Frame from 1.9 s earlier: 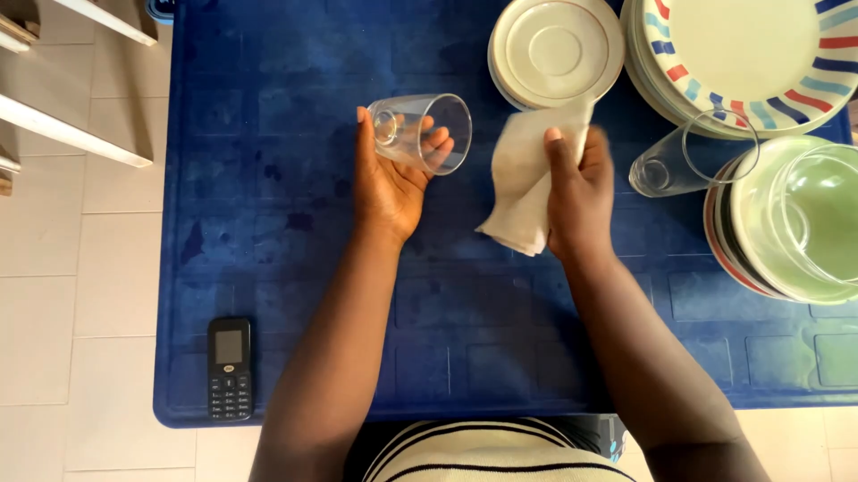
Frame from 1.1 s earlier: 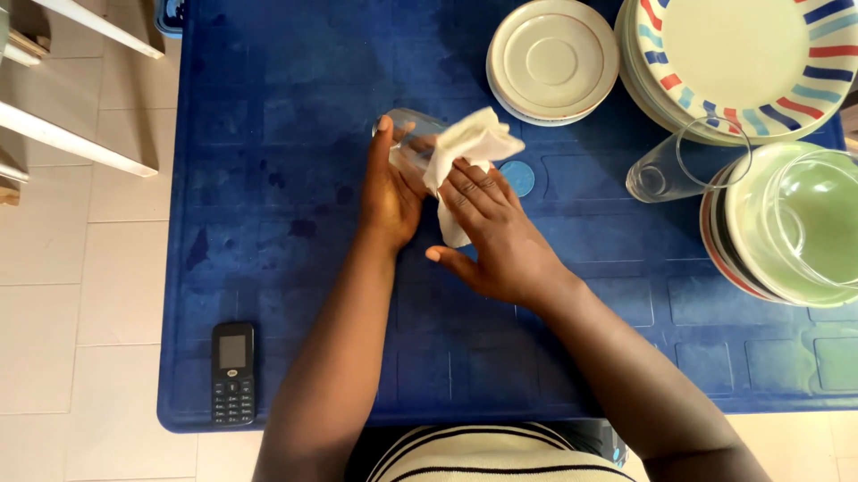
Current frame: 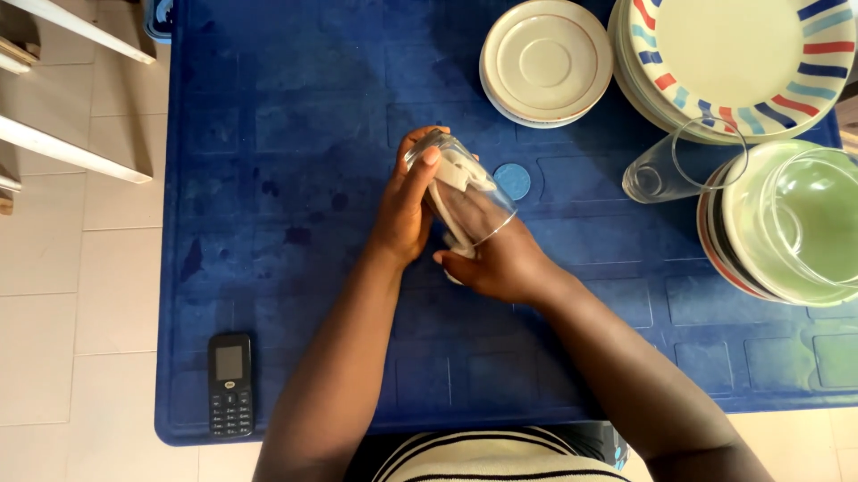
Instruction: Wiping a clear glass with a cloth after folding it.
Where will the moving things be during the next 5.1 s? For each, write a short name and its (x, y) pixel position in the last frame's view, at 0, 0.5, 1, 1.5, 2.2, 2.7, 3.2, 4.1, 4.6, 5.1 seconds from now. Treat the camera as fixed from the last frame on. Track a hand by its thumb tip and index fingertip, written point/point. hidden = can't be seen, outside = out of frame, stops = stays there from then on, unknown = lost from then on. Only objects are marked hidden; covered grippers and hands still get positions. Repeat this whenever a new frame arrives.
clear drinking glass: (460, 187) (450, 179) (433, 169) (450, 182) (428, 158) (446, 174) (458, 177) (435, 164) (462, 183) (461, 176)
white cloth: (453, 185) (448, 211) (431, 198) (447, 183) (420, 171) (435, 180) (460, 198) (434, 180) (453, 181) (467, 200)
left hand: (440, 149)/(448, 127) (416, 144)/(428, 133) (381, 135)/(408, 140) (415, 142)/(427, 139) (370, 131)/(404, 128) (416, 139)/(422, 128) (426, 147)/(430, 125) (399, 139)/(417, 125) (437, 149)/(442, 121) (428, 153)/(431, 124)
right hand: (435, 262)/(434, 180) (430, 252)/(428, 171) (428, 252)/(417, 191) (434, 246)/(426, 186) (422, 252)/(423, 184) (426, 251)/(426, 183) (449, 236)/(443, 176) (431, 232)/(434, 212) (442, 234)/(438, 166) (461, 217)/(453, 171)

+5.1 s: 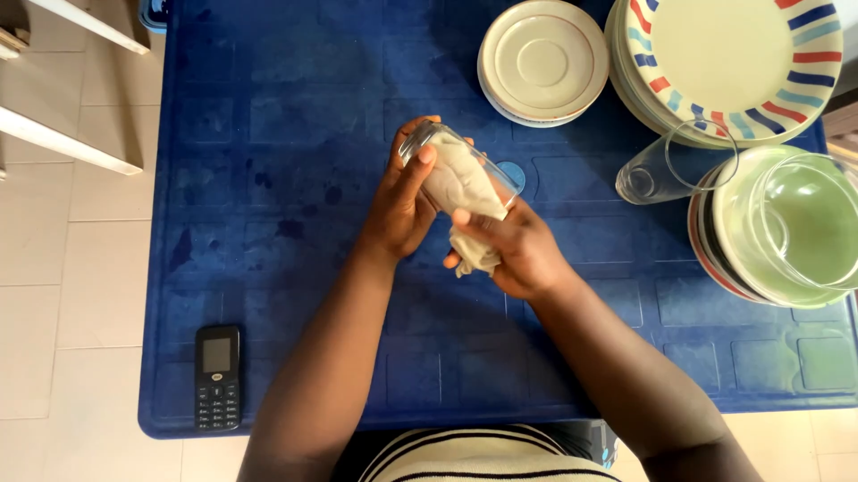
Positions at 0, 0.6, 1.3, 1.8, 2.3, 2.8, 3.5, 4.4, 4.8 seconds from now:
clear drinking glass: (459, 173) (465, 161) (460, 180) (460, 173) (454, 166) (432, 159) (459, 179) (447, 163) (447, 156)
white cloth: (464, 197) (458, 175) (451, 177) (466, 195) (473, 192) (438, 179) (455, 196) (460, 192) (446, 173)
left hand: (427, 148)/(429, 119) (418, 140)/(433, 123) (443, 150)/(443, 126) (443, 156)/(429, 119) (435, 148)/(418, 118) (403, 133)/(404, 120) (444, 159)/(429, 122) (418, 142)/(415, 123) (411, 139)/(426, 135)
right hand: (457, 213)/(450, 167) (445, 215)/(448, 181) (437, 234)/(435, 177) (447, 216)/(442, 184) (464, 192)/(463, 172) (435, 226)/(436, 193) (441, 239)/(436, 176) (439, 206)/(448, 195) (445, 212)/(447, 193)

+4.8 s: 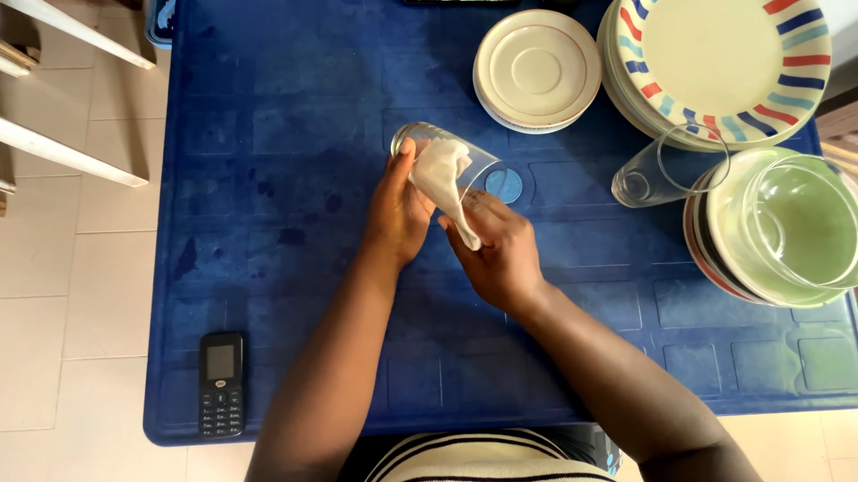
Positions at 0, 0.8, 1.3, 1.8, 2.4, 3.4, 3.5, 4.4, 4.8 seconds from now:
clear drinking glass: (444, 163) (463, 183) (464, 177) (461, 176) (453, 183) (420, 160) (424, 165) (459, 172) (477, 157)
white cloth: (442, 179) (453, 175) (455, 189) (449, 182) (443, 188) (429, 187) (425, 185) (468, 198) (462, 153)
left hand: (408, 147)/(423, 143) (443, 156)/(437, 134) (441, 161)/(433, 133) (419, 139)/(427, 128) (442, 153)/(423, 137) (400, 141)/(388, 129) (405, 147)/(393, 131) (436, 161)/(415, 127) (433, 158)/(437, 125)
right hand: (442, 217)/(443, 199) (452, 228)/(442, 183) (432, 243)/(435, 192) (439, 223)/(441, 199) (444, 230)/(434, 196) (430, 238)/(433, 198) (424, 243)/(427, 199) (447, 218)/(452, 185) (476, 201)/(459, 174)

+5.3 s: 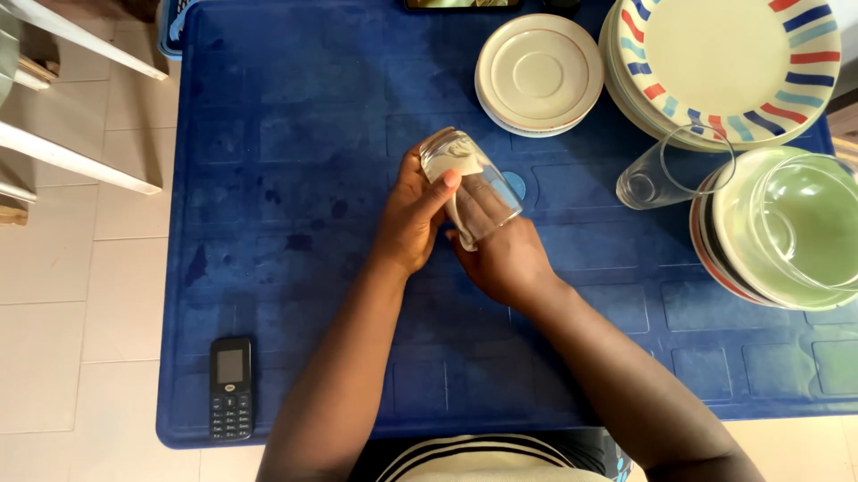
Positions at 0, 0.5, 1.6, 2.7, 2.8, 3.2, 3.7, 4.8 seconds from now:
clear drinking glass: (469, 185) (469, 173) (456, 188) (469, 186) (470, 187) (469, 177) (438, 163) (457, 182)
white cloth: (453, 170) (476, 200) (460, 216) (453, 173) (454, 173) (462, 197) (446, 185) (458, 208)
left hand: (458, 173)/(441, 140) (454, 174)/(428, 137) (447, 175)/(429, 145) (466, 181)/(434, 151) (469, 183)/(433, 149) (463, 181)/(426, 144) (420, 160)/(404, 141) (451, 171)/(429, 140)
right hand: (453, 234)/(445, 182) (450, 216)/(456, 194) (438, 240)/(439, 221) (453, 230)/(450, 201) (444, 235)/(446, 197) (440, 234)/(442, 204) (433, 229)/(447, 218) (438, 241)/(444, 219)

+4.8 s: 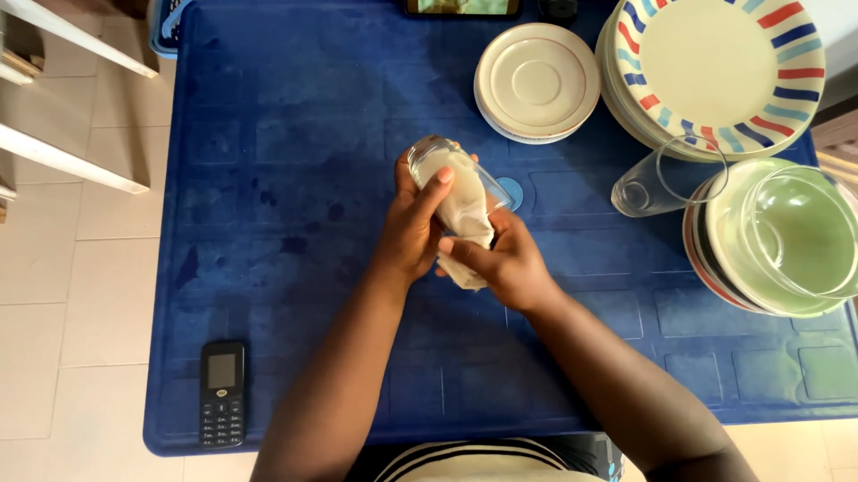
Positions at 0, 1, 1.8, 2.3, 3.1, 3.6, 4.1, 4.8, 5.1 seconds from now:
clear drinking glass: (457, 183) (425, 171) (432, 169) (453, 184) (442, 171) (426, 168) (425, 175) (424, 184) (402, 179)
white cloth: (459, 209) (431, 208) (471, 203) (494, 191) (458, 214) (436, 200) (439, 196) (481, 191) (522, 145)
left hand: (452, 172)/(430, 141) (406, 148)/(394, 152) (453, 169)/(396, 145) (469, 194)/(413, 135) (437, 165)/(393, 142) (428, 145)/(399, 139) (410, 138)/(392, 144) (412, 145)/(393, 154) (393, 147)/(368, 142)
right hand: (438, 241)/(444, 220) (439, 264)/(436, 209) (494, 181)/(477, 205) (524, 172)/(488, 190) (458, 199)/(464, 204) (439, 219)/(451, 223) (457, 207)/(452, 220) (509, 174)/(508, 183) (530, 176)/(540, 147)

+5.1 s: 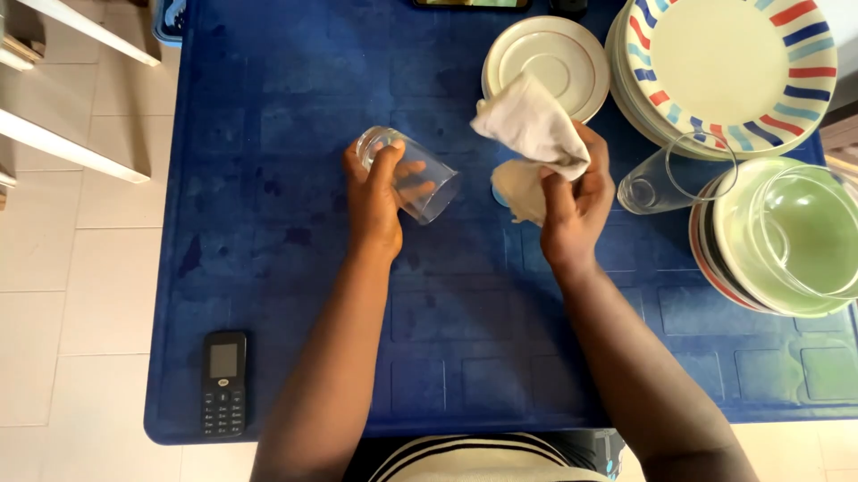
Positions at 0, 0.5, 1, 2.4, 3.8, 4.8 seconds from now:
clear drinking glass: (408, 174) (431, 195) (450, 206) (431, 190) (476, 214) (419, 191)
white cloth: (531, 141) (451, 200) (463, 202) (461, 210) (506, 182) (443, 194)
left hand: (400, 141)/(374, 136) (399, 143)/(437, 142) (433, 160)/(471, 160) (420, 151)/(420, 143) (496, 210)/(491, 164) (382, 139)/(399, 143)
right hand: (539, 173)/(549, 144) (439, 234)/(457, 222) (448, 224)/(467, 180) (451, 216)/(464, 168) (503, 188)/(495, 182) (457, 217)/(444, 191)

